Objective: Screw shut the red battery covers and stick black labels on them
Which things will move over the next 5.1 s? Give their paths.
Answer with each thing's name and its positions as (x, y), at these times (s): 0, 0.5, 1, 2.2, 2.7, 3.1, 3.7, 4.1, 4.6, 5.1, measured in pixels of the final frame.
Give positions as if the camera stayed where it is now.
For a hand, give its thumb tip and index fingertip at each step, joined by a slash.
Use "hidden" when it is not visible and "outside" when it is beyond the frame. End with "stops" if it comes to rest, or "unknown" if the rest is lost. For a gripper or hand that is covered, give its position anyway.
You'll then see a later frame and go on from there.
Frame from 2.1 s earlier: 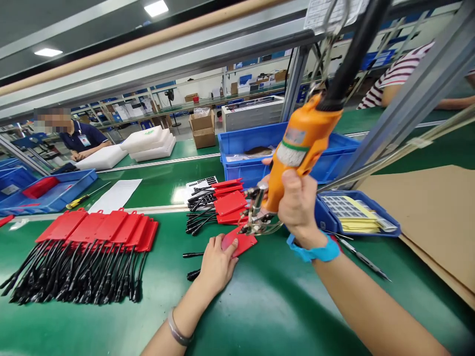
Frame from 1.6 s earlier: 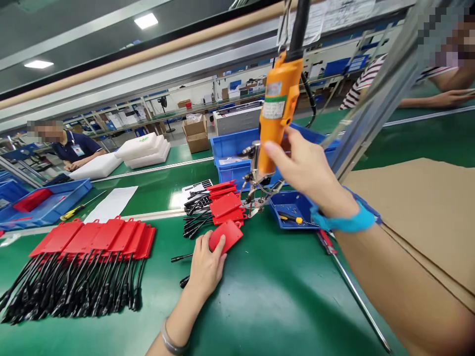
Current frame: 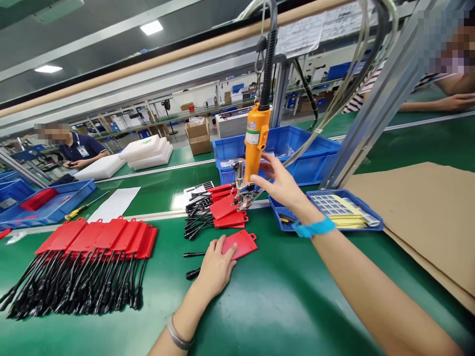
orange electric screwdriver: (255, 143) (268, 148) (259, 164) (281, 173) (296, 144) (241, 167) (236, 176) (271, 165) (259, 192) (314, 123)
red battery case with cables: (238, 244) (241, 246) (243, 247) (239, 246) (252, 252) (249, 250) (248, 251) (242, 250) (242, 255) (249, 247)
left hand: (231, 259)/(236, 246) (234, 259)/(240, 246) (233, 258)/(241, 246) (241, 263)/(241, 247) (244, 268)/(243, 246) (242, 265)/(244, 246) (242, 264)/(244, 247) (250, 272)/(241, 254) (249, 270)/(242, 254) (244, 270)/(242, 246)
right hand: (251, 176)/(257, 158) (255, 160)/(247, 159) (254, 169)/(243, 176) (273, 187)/(256, 187) (288, 166)/(260, 165) (238, 176)/(228, 178) (234, 185)/(228, 188) (276, 178)/(251, 175) (261, 207)/(246, 207) (307, 147)/(273, 147)

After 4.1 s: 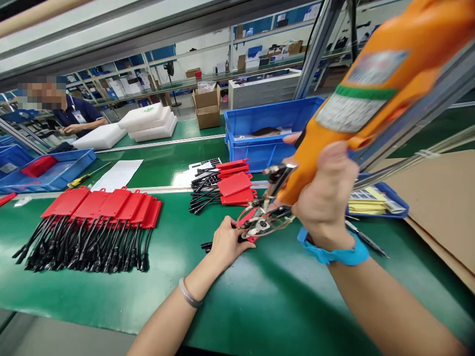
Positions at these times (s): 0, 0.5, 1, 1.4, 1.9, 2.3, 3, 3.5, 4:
orange electric screwdriver: (356, 109) (320, 153) hidden (326, 71) (300, 96) stops
red battery case with cables: (249, 226) (248, 231) (257, 224) (256, 224) (254, 222) (268, 245) (268, 260) stops
red battery case with cables: hidden hidden hidden hidden (244, 197) (233, 223) (250, 275) (232, 255) (246, 264)
red battery case with cables: (235, 184) (235, 184) (235, 184) (235, 184) (233, 186) (219, 208) (223, 249) (242, 263) (204, 242)
red battery case with cables: hidden hidden hidden hidden (248, 202) (236, 227) (207, 237) (184, 245) (184, 245)
left hand: (254, 247)/(247, 230) (254, 245)/(248, 230) (249, 245)/(249, 223) (239, 229)/(239, 205) (226, 210)/(224, 177) (216, 234)/(206, 204) (215, 264)/(208, 238) (246, 290)/(234, 249) (214, 259)/(203, 238)
right hand: (339, 138)/(289, 140) (298, 180)/(272, 180) (402, 90)/(326, 102) (302, 93)/(294, 94) (253, 237)/(232, 217) (271, 270)/(244, 254) (256, 287)/(262, 260) (257, 280)/(261, 261) (269, 280)/(266, 260)

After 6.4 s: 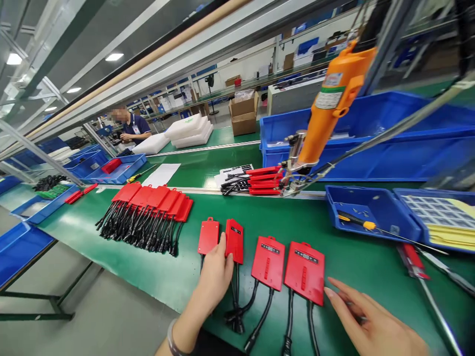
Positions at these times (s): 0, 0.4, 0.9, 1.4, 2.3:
red battery case with cables: (305, 272) (306, 272) (303, 267) (315, 272) (314, 270)
red battery case with cables: (269, 262) (269, 262) (271, 262) (284, 266) (294, 265)
red battery case with cables: (235, 241) (242, 248) (247, 249) (256, 263) (256, 263)
red battery case with cables: (209, 237) (210, 234) (225, 240) (231, 260) (232, 262)
left hand: (226, 253)/(226, 232) (209, 246)/(209, 231) (250, 281)/(251, 240) (249, 253)/(252, 222) (255, 248)/(256, 221)
right hand: (329, 292)/(329, 285) (319, 291)/(312, 278) (275, 286)/(272, 254) (302, 285)/(293, 255) (300, 292)/(291, 270)

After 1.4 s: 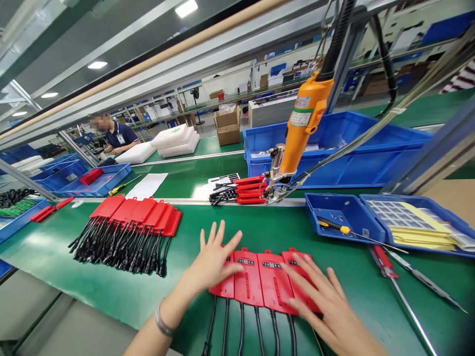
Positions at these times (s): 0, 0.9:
red battery case with cables: (275, 282) (284, 278)
right hand: (292, 297)/(282, 266) (291, 304)/(281, 281)

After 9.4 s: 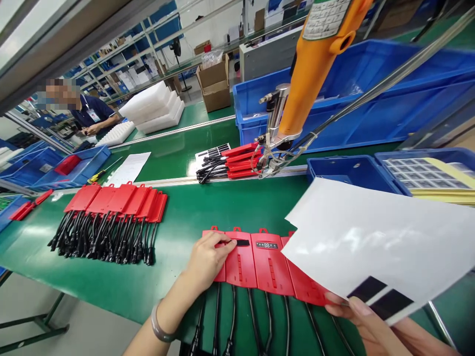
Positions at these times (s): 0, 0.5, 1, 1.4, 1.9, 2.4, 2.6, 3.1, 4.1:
white label backing sheet: hidden hidden hidden (333, 258) (360, 257) (459, 245) (442, 255) (421, 251) outside
black rectangular label: hidden hidden hidden (324, 293) (329, 299) (275, 244) (272, 246) stops
black rectangular label: hidden hidden hidden (335, 298) (336, 312) (413, 294) (387, 286) (375, 286) (372, 353)
left hand: (230, 245)/(237, 242) (230, 244)/(237, 241) (232, 249)/(236, 241) (301, 306)/(313, 289) (318, 317)/(331, 301) (261, 250)/(271, 245) (257, 246)/(264, 242) (261, 249)/(266, 243) outside

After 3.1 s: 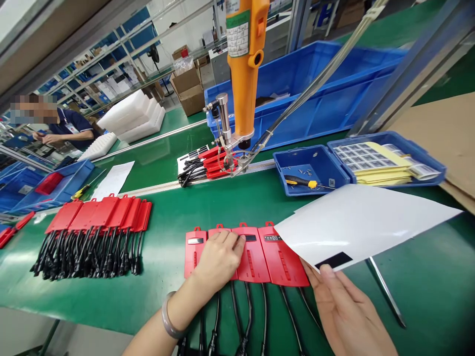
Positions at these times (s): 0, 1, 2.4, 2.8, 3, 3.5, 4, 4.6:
red battery case with cables: (283, 257) (283, 257) (283, 257) (283, 257) (283, 257) (281, 251) (279, 246) (275, 245)
red battery case with cables: (251, 256) (251, 256) (251, 256) (251, 256) (251, 256) (251, 256) (251, 256) (246, 265)
red battery case with cables: (219, 242) (219, 242) (219, 242) (219, 242) (219, 242) (219, 242) (219, 242) (219, 266)
white label backing sheet: (360, 224) (388, 304) hidden (384, 244) (377, 240) (439, 142) (270, 80) hidden
black rectangular label: (334, 261) (317, 318) (275, 237) (278, 237) (278, 234) (274, 228) stops
left hand: (238, 243)/(243, 236) (306, 343)/(323, 323) (262, 239)/(269, 236) (269, 242)/(270, 238) (271, 245)/(274, 235) (278, 245)/(277, 218) (275, 230)/(274, 215) (254, 256)/(258, 228)
right hand: (312, 264)/(302, 255) (303, 348)/(301, 348) unknown

